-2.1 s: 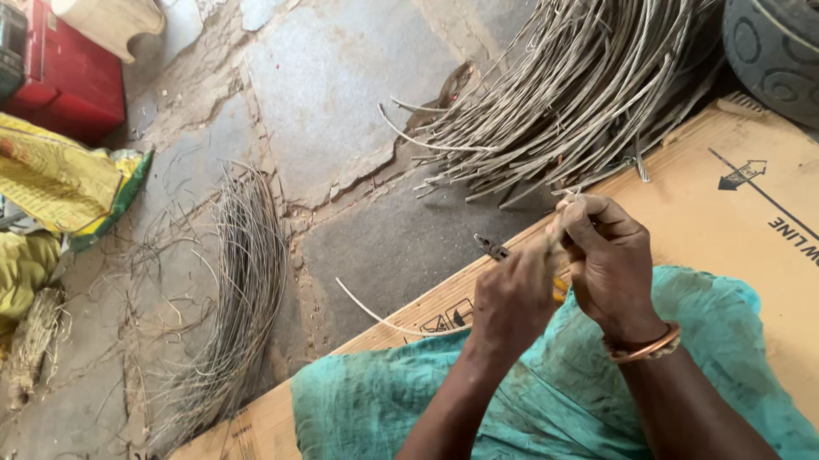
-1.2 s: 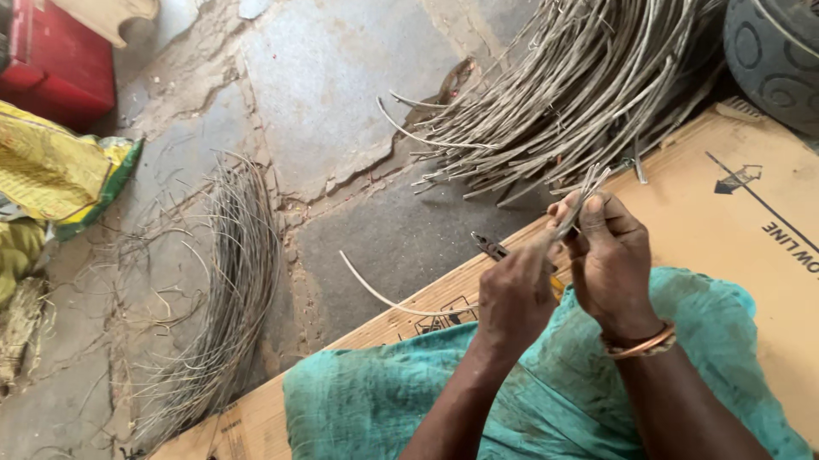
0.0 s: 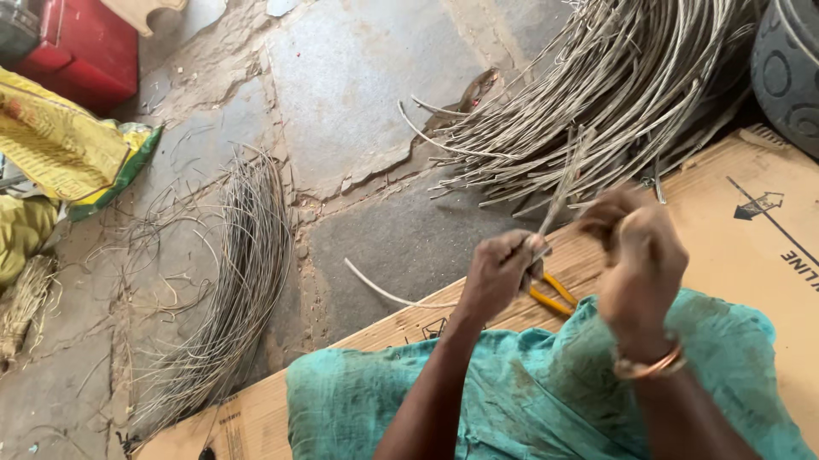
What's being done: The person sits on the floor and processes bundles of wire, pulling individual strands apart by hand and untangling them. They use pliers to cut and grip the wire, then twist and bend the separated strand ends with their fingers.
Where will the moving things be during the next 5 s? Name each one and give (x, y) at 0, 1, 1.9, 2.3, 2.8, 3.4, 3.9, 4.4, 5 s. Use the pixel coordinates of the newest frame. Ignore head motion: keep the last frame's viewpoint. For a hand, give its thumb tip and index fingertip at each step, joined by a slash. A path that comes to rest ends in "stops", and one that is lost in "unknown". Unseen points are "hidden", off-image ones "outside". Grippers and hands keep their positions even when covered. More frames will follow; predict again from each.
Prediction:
twisted grey wire cable: (518, 256) (554, 273) (558, 261) (546, 264) (565, 262) (563, 244) (582, 241) (572, 248) (560, 226)
thin single wire strand: hidden hidden hidden hidden (634, 147) (580, 190) (545, 218) (602, 185) (548, 237)
left hand: (536, 234)/(543, 250) (556, 265)/(561, 273) (547, 276)/(546, 276) (530, 238)/(536, 260) (540, 291)/(536, 285) (545, 268)/(545, 288) (529, 255)/(540, 278) (536, 274)/(541, 282) (531, 259)/(542, 275)
right hand: (642, 219)/(609, 213) (579, 218)/(563, 216) (602, 216)/(590, 210) (579, 234)/(563, 242) (605, 215)/(590, 212) (583, 220)/(563, 211) (603, 224)/(581, 243) (583, 220)/(573, 207) (604, 215)/(597, 197)

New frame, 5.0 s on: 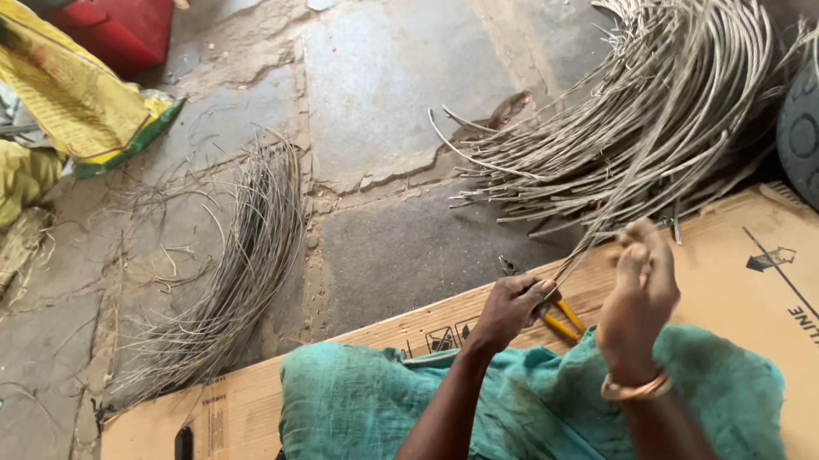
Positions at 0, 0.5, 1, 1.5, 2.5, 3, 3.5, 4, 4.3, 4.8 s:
twisted grey wire cable: (582, 253) (611, 281) (628, 253) (610, 280) (613, 290) (606, 295) (620, 283) (586, 273) (558, 251) (566, 255)
thin single wire strand: (569, 262) (604, 252) (645, 239) (696, 223) (638, 237) (617, 242) (593, 270) (591, 214) (601, 234) (601, 233)
left hand: (550, 282)/(558, 299) (570, 288)/(570, 304) (577, 262)/(577, 287) (591, 287)/(588, 272) (563, 304)/(555, 307) (571, 276)/(562, 300) (551, 309)/(543, 311) (552, 308)/(547, 300) (553, 303)/(557, 301) (563, 318)/(558, 314)
right hand: (635, 248)/(629, 230) (693, 234)/(678, 233) (640, 248)/(639, 209) (674, 236)/(663, 233) (732, 231)/(718, 222) (687, 247)/(662, 254) (770, 242)/(767, 242) (620, 235)/(583, 208) (597, 244)/(583, 223) (572, 248)/(574, 225)

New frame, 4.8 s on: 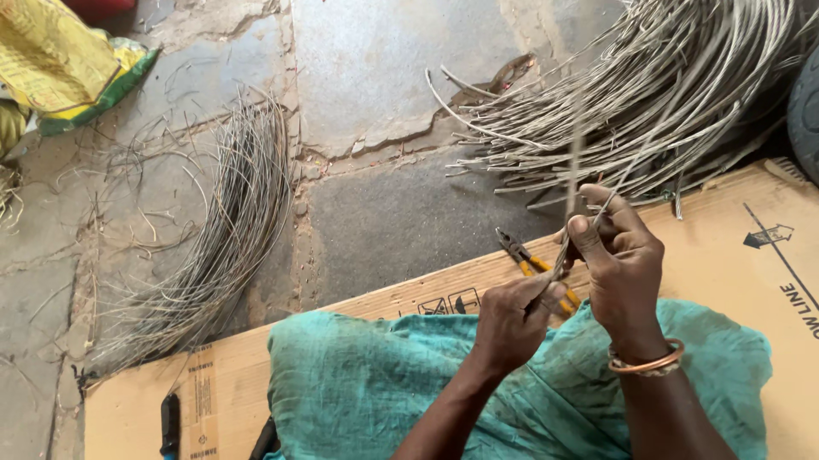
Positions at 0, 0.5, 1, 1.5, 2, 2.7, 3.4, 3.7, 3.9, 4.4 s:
twisted grey wire cable: (569, 224) (561, 136) (488, 159) (405, 133) (487, 159) (496, 174) (597, 176) (545, 277) (556, 261) (465, 211)
thin single wire strand: (608, 202) (541, 245) (481, 284) (427, 319) (389, 311) (485, 316) (259, 268) (196, 284) hidden hidden
left hand: (562, 289)/(556, 285) (597, 160)/(597, 129) (484, 180)/(487, 171) (400, 106)/(413, 113) (452, 173)/(460, 164) (480, 266)/(488, 281) (273, 254)/(281, 243) (202, 281)/(204, 274) (182, 291)/(160, 278) (257, 292)/(216, 276)
right hand: (578, 217)/(580, 193) (530, 222)/(524, 200) (493, 207)/(492, 180) (456, 254)/(437, 246) (465, 227)/(466, 215) (505, 217)/(500, 184) (604, 183)/(596, 163) (558, 220)/(552, 214) (552, 228)/(548, 219) (569, 236)/(562, 215)

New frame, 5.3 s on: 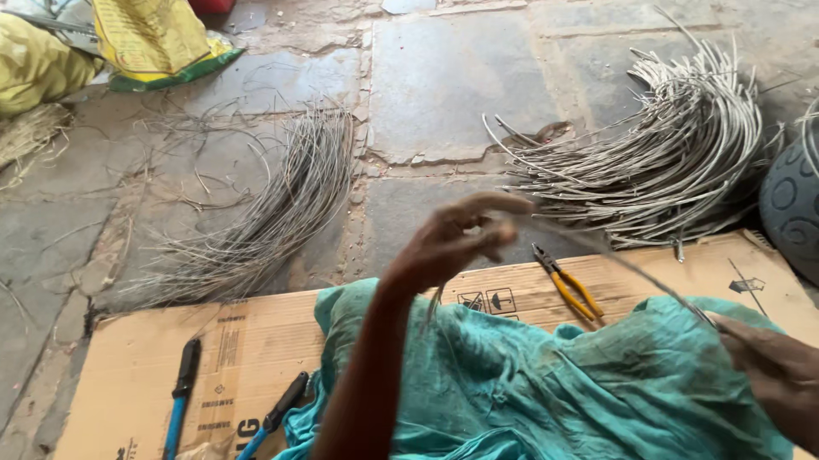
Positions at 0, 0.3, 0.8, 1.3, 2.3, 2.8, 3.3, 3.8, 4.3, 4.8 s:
twisted grey wire cable: (601, 250) (579, 246) (509, 216) (539, 240) (485, 215) (472, 261) (501, 268) outside outside hidden
left hand: (513, 236)/(528, 214) (485, 230)/(521, 214) (458, 166)/(481, 184) (511, 232)/(498, 199) (454, 197)/(469, 194) (441, 197)/(441, 218) (495, 235)/(498, 216) (495, 244)/(488, 234) (489, 232)/(486, 233) (496, 230)/(493, 232)
right hand: (720, 355)/(709, 321) (694, 324)/(687, 303) (626, 325)/(617, 298) (638, 269)/(589, 240) (513, 241)/(509, 237) (469, 296)/(485, 295) (499, 292)/(502, 285) outside (619, 237)/(625, 239) (575, 177)/(580, 154)

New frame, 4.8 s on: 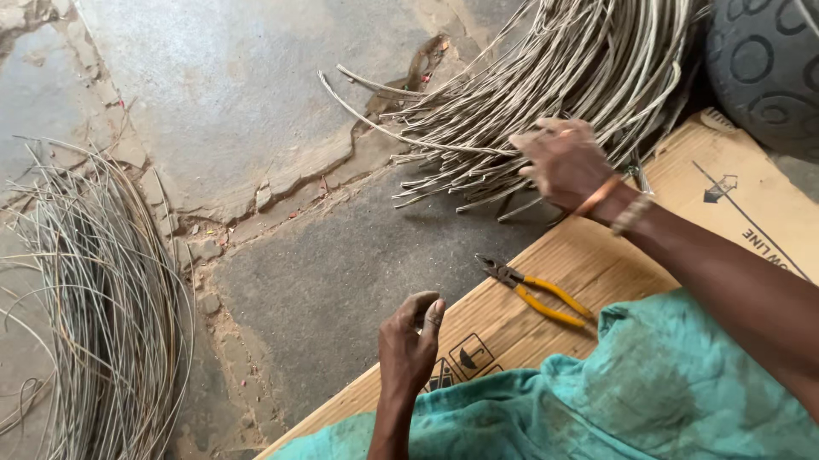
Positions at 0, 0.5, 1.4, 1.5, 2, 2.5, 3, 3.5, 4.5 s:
kinked grey wire cable: (461, 148) (524, 368) (438, 391) (428, 398) (421, 397) (420, 390) (422, 397) (419, 397) (414, 417)
yellow-handled pliers: (532, 289) (532, 289) (532, 289) (532, 289) (525, 296) (568, 271) (591, 245) (598, 230) (588, 227)
left hand: (440, 303)/(434, 296) (355, 296)/(372, 281) (173, 399)/(179, 381) (143, 422)/(152, 396) (151, 410)/(160, 386) (152, 405)/(156, 384) (155, 405)/(166, 380) (159, 399)/(170, 376) (165, 393)/(177, 371)
right hand: (512, 170)/(506, 131) (519, 370)/(489, 352) (516, 385)/(504, 366) (511, 389)/(506, 368) (525, 333)/(528, 291) (555, 284)/(540, 269) (581, 273)/(571, 245) (590, 252)/(579, 204) (588, 251)/(576, 199)

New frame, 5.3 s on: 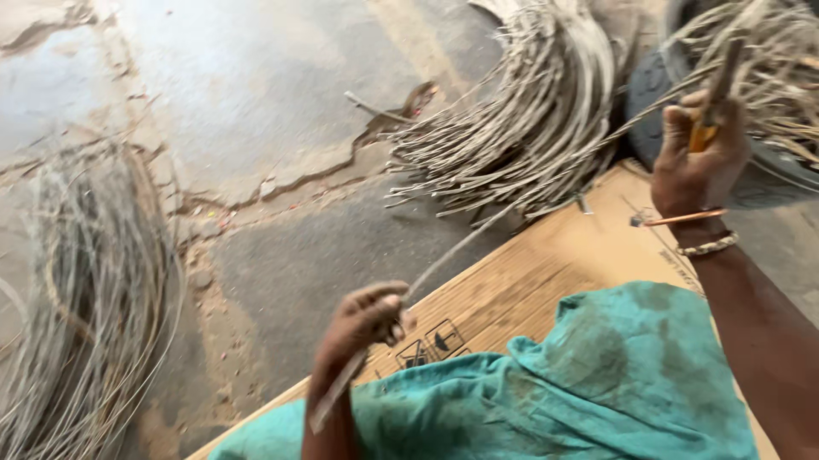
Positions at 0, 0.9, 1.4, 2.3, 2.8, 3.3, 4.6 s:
kinked grey wire cable: (473, 234) (418, 199) (431, 420) (471, 254) (412, 236) (420, 341) (380, 375)
yellow-handled pliers: (708, 118) (694, 156) (730, 313) (739, 142) (677, 187) (654, 235) (556, 270)
left hand: (399, 295)/(410, 284) (322, 312)/(312, 300) (295, 287)/(312, 293) (405, 316)/(419, 295) (341, 281)/(349, 272) (338, 311)/(368, 308) (485, 325)/(482, 322)
right hand: (671, 119)/(686, 123) (640, 173)/(641, 181) (687, 311)/(698, 272) (719, 142)/(755, 142) (658, 182)/(645, 220) (621, 251)/(619, 241) (555, 275)/(541, 249)

